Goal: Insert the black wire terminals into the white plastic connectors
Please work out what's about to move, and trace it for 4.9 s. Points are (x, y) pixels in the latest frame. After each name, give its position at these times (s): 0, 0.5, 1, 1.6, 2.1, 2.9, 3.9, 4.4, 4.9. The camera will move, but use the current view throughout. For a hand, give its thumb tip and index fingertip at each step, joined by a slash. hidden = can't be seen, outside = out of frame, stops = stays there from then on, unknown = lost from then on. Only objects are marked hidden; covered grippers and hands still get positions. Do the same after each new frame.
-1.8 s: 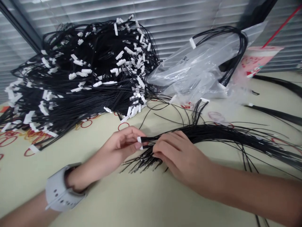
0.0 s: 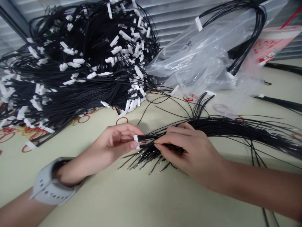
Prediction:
black wire harness with white connectors: (137, 141) (138, 143) (137, 146) (136, 152) (135, 159) (138, 147) (138, 142) (140, 146) (142, 146)
left hand: (141, 143)/(144, 137) (142, 145)/(145, 139) (141, 147)/(146, 142) (136, 154)/(143, 141) (136, 160)/(145, 150) (141, 148)/(145, 139) (141, 144)/(142, 136) (144, 148)/(145, 141) (147, 147)/(146, 139)
right hand: (161, 144)/(158, 146) (163, 144)/(159, 148) (161, 148)/(157, 151) (163, 152)/(157, 151) (162, 168)/(154, 162) (159, 181)/(160, 179) (159, 146)/(158, 152) (158, 147)/(157, 151) (159, 150)/(155, 149)

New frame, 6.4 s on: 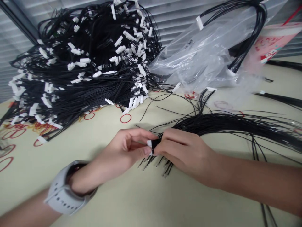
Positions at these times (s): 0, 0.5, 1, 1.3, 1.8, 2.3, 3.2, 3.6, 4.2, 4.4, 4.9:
black wire harness with white connectors: (151, 146) (146, 136) (143, 134) (143, 134) (143, 135) (144, 136) (146, 139) (144, 134) (152, 115) (159, 107) (171, 100)
left hand: (155, 148)/(156, 141) (150, 138)/(150, 130) (147, 135)/(147, 128) (147, 134)/(147, 127) (147, 136)/(148, 128) (148, 138)/(149, 131) (151, 139)/(151, 132) (147, 133)/(145, 127) (145, 104)/(144, 103) (165, 98)/(158, 108) (172, 84)/(160, 98)
right hand: (161, 148)/(156, 154) (172, 154)/(171, 162) (161, 138)/(160, 142) (163, 136)/(162, 140) (163, 137)/(161, 141) (161, 139)/(162, 142) (159, 138)/(157, 141) (160, 138)/(156, 139) (156, 123)/(160, 118) (163, 117)/(165, 114) (190, 110)/(186, 115)

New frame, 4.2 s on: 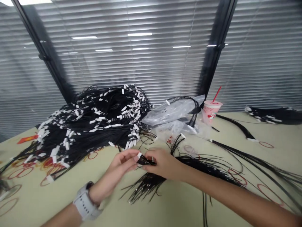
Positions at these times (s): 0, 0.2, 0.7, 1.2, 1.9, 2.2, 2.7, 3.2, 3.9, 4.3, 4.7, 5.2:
black wire harness with white connectors: (143, 160) (147, 155) (153, 151) (156, 144) (158, 146) (158, 141) (162, 137) (153, 106) (95, 58) (142, 72) (212, 105) (208, 121)
left hand: (139, 155)/(139, 151) (149, 152)/(146, 155) (153, 143)/(148, 148) (156, 135)/(152, 140) (159, 136)/(154, 143) (153, 127)/(150, 132) (157, 123)/(153, 127) (137, 81)/(137, 83) (62, 19)/(69, 21) unknown
right hand: (144, 165)/(148, 161) (148, 162)/(151, 158) (162, 158)/(161, 160) (163, 157)/(163, 151) (168, 154)/(165, 155) (171, 165)/(167, 167) (174, 170)/(173, 148) (174, 164)/(171, 151) (176, 137)/(173, 133) (180, 102)/(170, 95) (214, 112)/(209, 110) (212, 119)/(214, 128)

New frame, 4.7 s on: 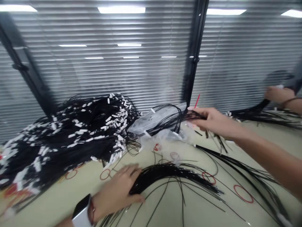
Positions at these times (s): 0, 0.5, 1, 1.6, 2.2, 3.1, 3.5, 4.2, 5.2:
black wire harness with white connectors: (189, 117) (186, 132) (166, 154) (156, 159) (145, 163) (137, 160) stops
single black wire with metal terminal: hidden hidden hidden hidden (155, 176) (152, 162) stops
left hand: (145, 202)/(143, 168) (148, 173)/(145, 157) (137, 159)/(138, 153) (128, 171)/(133, 165) (128, 169)/(132, 166) (125, 164)/(127, 163) stops
right hand: (190, 123)/(187, 121) (188, 130)/(192, 138) (187, 145)/(173, 145) (144, 193)/(141, 193) (139, 174)/(140, 179) (134, 163)/(137, 168) (135, 175)/(134, 178) (135, 165)/(136, 169) (137, 163)/(138, 167)

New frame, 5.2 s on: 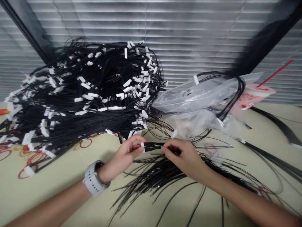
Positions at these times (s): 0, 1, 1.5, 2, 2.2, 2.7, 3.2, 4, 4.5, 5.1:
black wire harness with white connectors: (163, 145) (161, 149) (160, 151) (164, 152) (163, 153) (163, 153) (163, 155) (164, 154) (163, 159) (166, 151)

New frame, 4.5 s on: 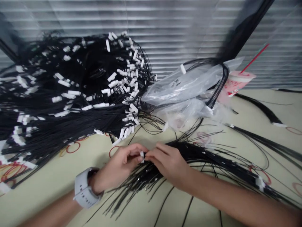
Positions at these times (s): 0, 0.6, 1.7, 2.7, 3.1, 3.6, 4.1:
black wire harness with white connectors: (156, 154) (158, 145) (152, 145) (152, 146) (152, 147) (152, 150) (149, 151)
left hand: (146, 155)/(148, 152) (143, 150)/(144, 144) (139, 151)/(142, 145) (140, 153)/(142, 147) (139, 152)/(142, 146) (140, 153)/(144, 147) (138, 155)/(142, 149)
right hand: (150, 157)/(148, 157) (163, 150)/(158, 149) (154, 153)/(153, 156) (156, 156)/(155, 159) stops

